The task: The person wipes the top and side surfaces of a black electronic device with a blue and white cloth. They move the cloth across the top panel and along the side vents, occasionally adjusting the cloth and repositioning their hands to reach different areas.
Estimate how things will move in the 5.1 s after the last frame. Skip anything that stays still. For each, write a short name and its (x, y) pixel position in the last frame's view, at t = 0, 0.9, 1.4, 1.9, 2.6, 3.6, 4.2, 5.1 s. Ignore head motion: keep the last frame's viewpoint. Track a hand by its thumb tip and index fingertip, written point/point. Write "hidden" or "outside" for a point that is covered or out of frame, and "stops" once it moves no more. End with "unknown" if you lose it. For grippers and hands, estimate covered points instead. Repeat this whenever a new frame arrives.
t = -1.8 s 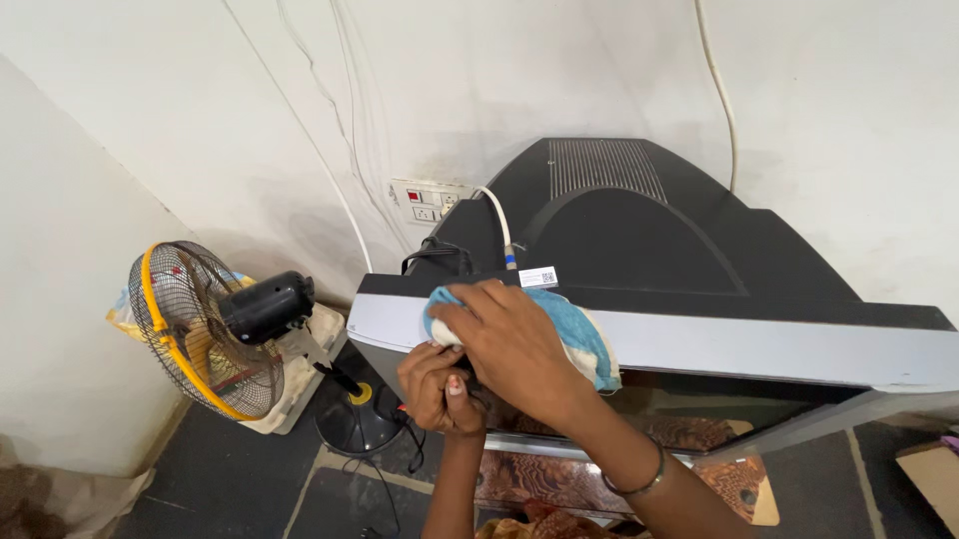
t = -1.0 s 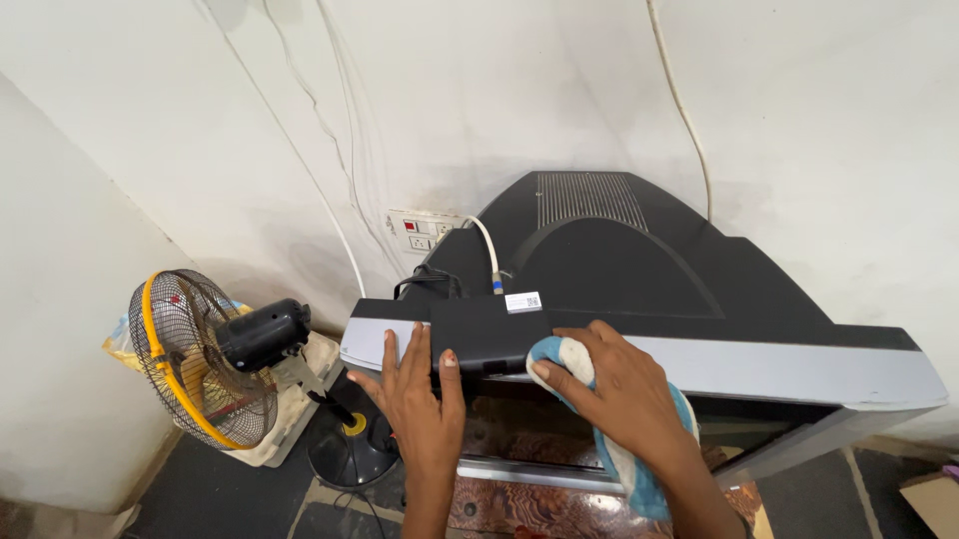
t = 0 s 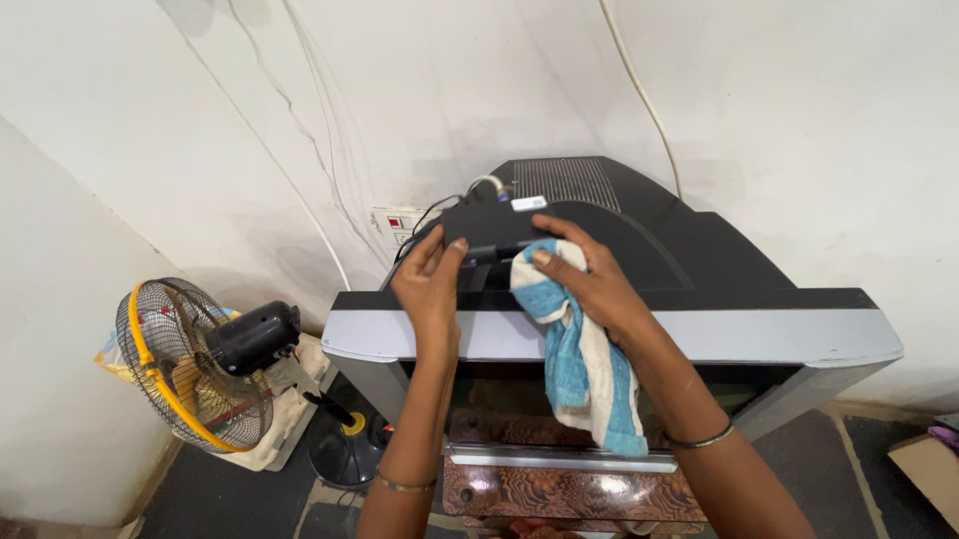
blue and white striped cloth: (578, 352) (731, 453) (711, 459) (761, 432) (764, 369) (744, 356) (806, 364) (800, 385)
black set-top box: (498, 232) (678, 297) (645, 346) (646, 343) (613, 337) (623, 327) (640, 332) (635, 332)
left hand: (461, 241)/(442, 224) (630, 313)/(605, 274) (609, 372)/(577, 335) (620, 387)/(604, 354) (621, 392)/(605, 361) (613, 396)/(585, 319) (627, 385)/(594, 330) (626, 396)/(594, 329)
right hand: (534, 255)/(532, 223) (729, 373)/(738, 318) (692, 404)/(690, 359) (761, 364)/(796, 351) (638, 326)/(649, 293) (652, 390)/(627, 370) (722, 336)/(698, 316) (701, 365)/(686, 334)

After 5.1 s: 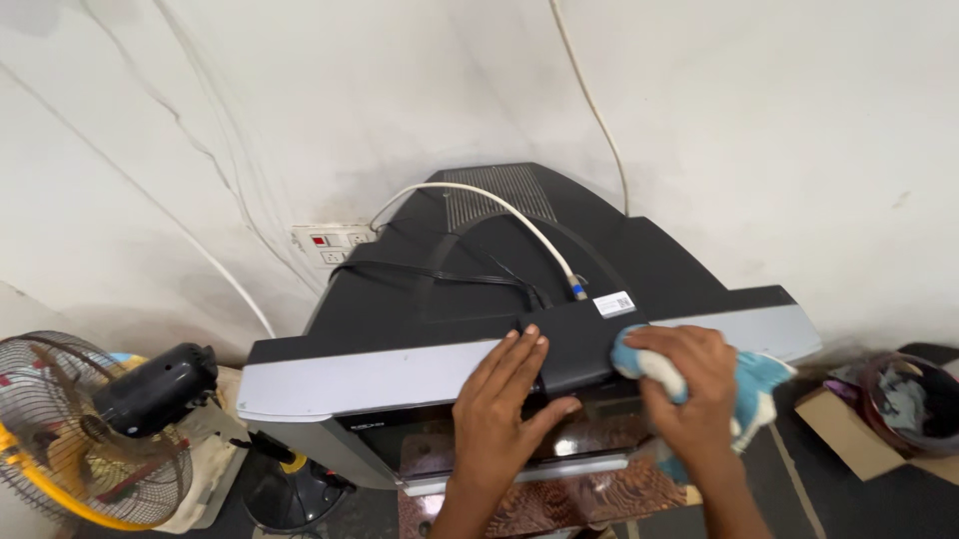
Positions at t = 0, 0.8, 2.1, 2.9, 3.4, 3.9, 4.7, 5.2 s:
blue and white striped cloth: (737, 382) (733, 382) (735, 362) (750, 396) (627, 402) (633, 407) (660, 398) (622, 351)
black set-top box: (581, 341) (577, 343) (569, 349) (580, 355) (511, 362) (512, 364) (456, 368) (388, 377)
left hand: (578, 407)/(541, 342) (579, 409)/(548, 344) (580, 413)/(552, 379) (556, 417)/(536, 380) (566, 427)/(558, 392) (565, 429)/(557, 396) (474, 397)/(482, 377) (404, 423)/(416, 398)
right hand: (647, 369)/(630, 340) (635, 349)/(617, 337) (617, 337)/(601, 311) (653, 348)/(655, 313) (603, 389)/(602, 350) (589, 342)/(579, 310) (607, 338)/(604, 292) (519, 356)/(502, 317)

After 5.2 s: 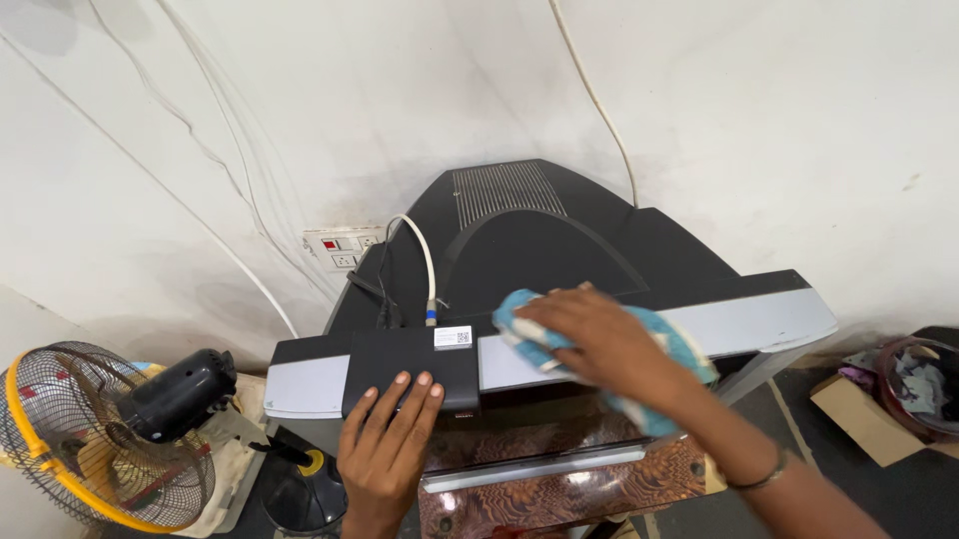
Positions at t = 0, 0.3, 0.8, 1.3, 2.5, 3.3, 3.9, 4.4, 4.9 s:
blue and white striped cloth: (637, 337) (736, 313) (632, 268) (557, 254) (719, 274) (665, 261) (800, 339) (815, 285) (740, 315)
left hand: (426, 414)/(437, 389) (451, 407)/(454, 382) (584, 431)/(561, 386) (606, 338)/(592, 351) (608, 337)/(577, 310) (600, 340)/(570, 312) (590, 339)/(568, 306) (592, 341)/(569, 305) (603, 335)/(557, 285)
right hand: (535, 345)/(517, 308) (633, 293)/(619, 247) (530, 276)/(512, 237) (468, 300)/(444, 271) (654, 246)/(663, 244) (667, 241)/(643, 229) (736, 270)/(735, 267) (825, 198)/(812, 188) (640, 355)/(602, 300)

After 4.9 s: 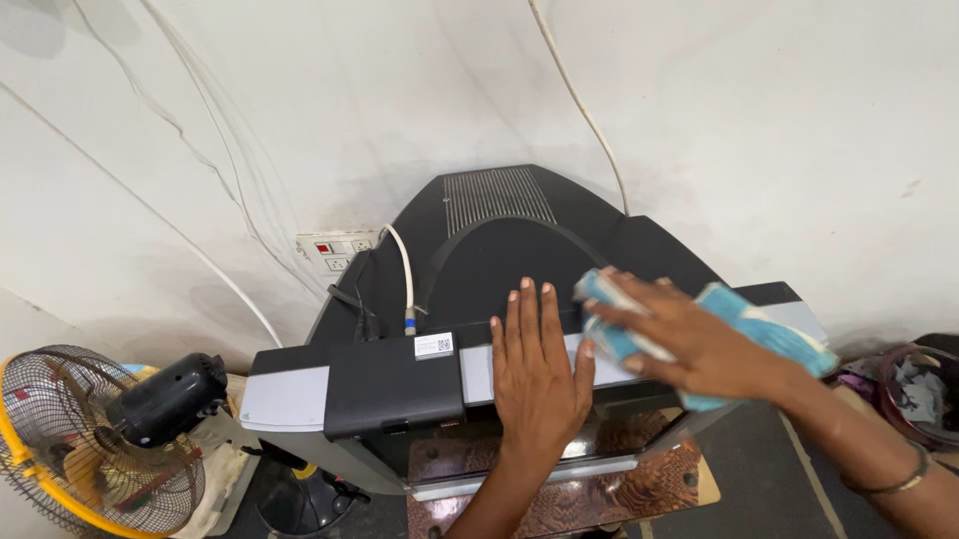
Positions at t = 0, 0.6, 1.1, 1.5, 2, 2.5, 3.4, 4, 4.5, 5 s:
blue and white striped cloth: (727, 322) (582, 230) (551, 233) (538, 250) (616, 236) (652, 277) (834, 228) (741, 306) (650, 306) (813, 348)
left hand: (589, 340)/(543, 289) (618, 348)/(546, 284) (616, 348)/(546, 285) (616, 346)/(543, 287) (597, 340)/(538, 288) (597, 337)/(549, 285) (587, 340)/(543, 289) (625, 355)/(554, 287) (608, 357)/(533, 286) (620, 364)/(545, 288)
right hand: (626, 361)/(590, 304) (497, 241)/(485, 208) (454, 264)/(440, 248) (443, 293)/(429, 274) (529, 221)/(526, 204) (675, 285)/(642, 287) (762, 261)/(747, 268) (627, 346)/(601, 286) (531, 356)/(513, 299) (670, 316)/(686, 285)

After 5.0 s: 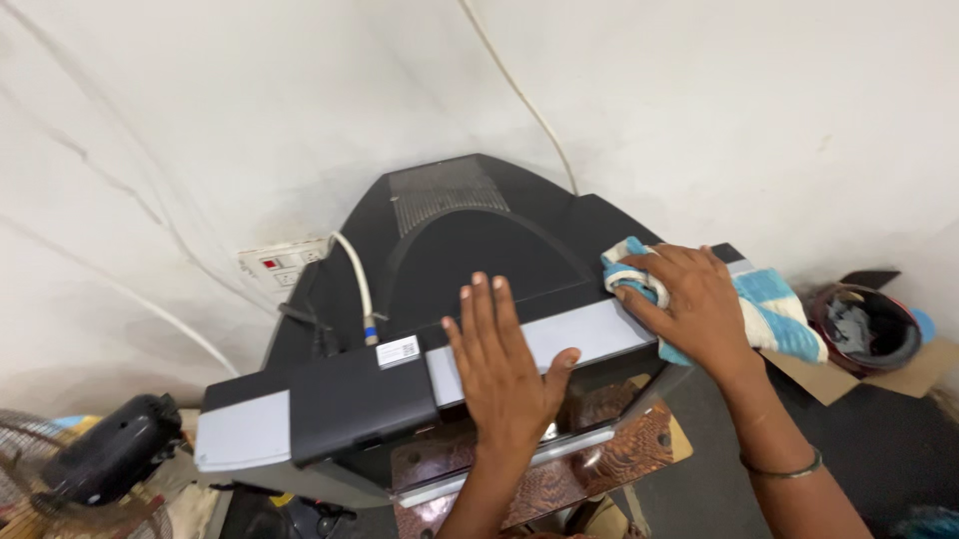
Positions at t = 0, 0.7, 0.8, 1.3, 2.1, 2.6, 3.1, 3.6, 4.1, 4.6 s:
blue and white striped cloth: (749, 307) (673, 335) (700, 329) (711, 262) (626, 266) (565, 227) (598, 237) (586, 243) (554, 247) (613, 274)
left hand: (577, 349)/(496, 283) (569, 349)/(500, 285) (570, 350)/(502, 285) (559, 341)/(516, 311) (615, 297)/(555, 274) (622, 298)/(556, 276) (593, 286)/(540, 271) (586, 292)/(536, 276) (561, 306)/(520, 296) (551, 312)/(514, 305)
right hand: (620, 293)/(631, 262) (545, 340)/(556, 305) (584, 327)/(598, 295) (689, 275)/(697, 250) (624, 273)/(590, 277) (560, 242)/(537, 230) (618, 261)/(589, 250) (606, 264)/(578, 253) (559, 259)/(533, 251) (628, 278)/(612, 292)

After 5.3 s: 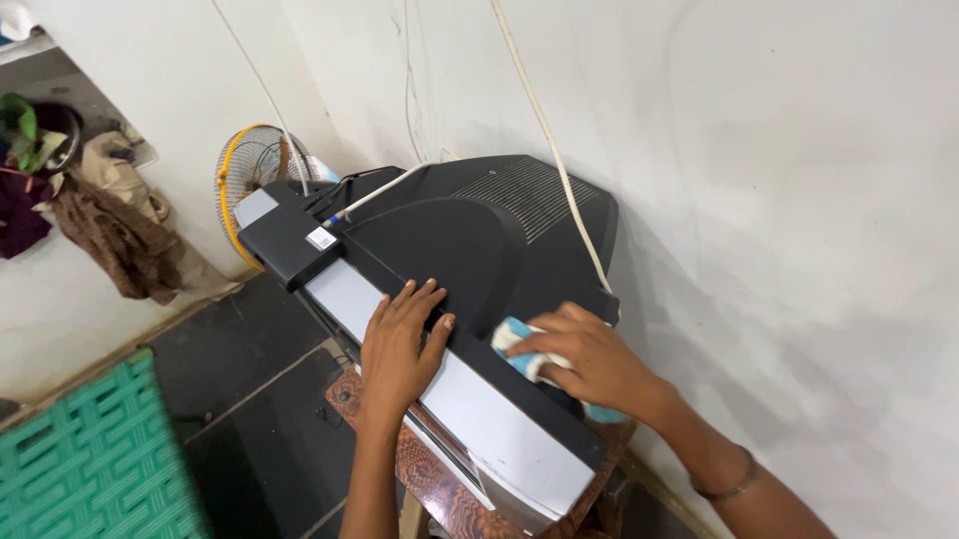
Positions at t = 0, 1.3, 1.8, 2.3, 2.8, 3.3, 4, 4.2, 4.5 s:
blue and white striped cloth: (527, 352) (612, 255) (584, 237) (574, 263) (609, 239) (601, 191) (586, 229) (577, 232) (601, 203)
left hand: (450, 317)/(440, 292) (594, 239)/(583, 223) (571, 257)/(585, 242) (579, 274)/(591, 257) (542, 253)/(547, 244) (541, 218)/(531, 207) (530, 221)/(526, 220) (523, 217)/(519, 218) (554, 226)/(555, 214)
right hand: (539, 372)/(511, 354) (598, 245)/(583, 229) (565, 225)/(559, 208) (562, 278)/(545, 267) (600, 212)/(585, 209) (573, 149)/(581, 138) (609, 208)/(589, 188) (611, 231)/(608, 213) (665, 147)/(653, 141)

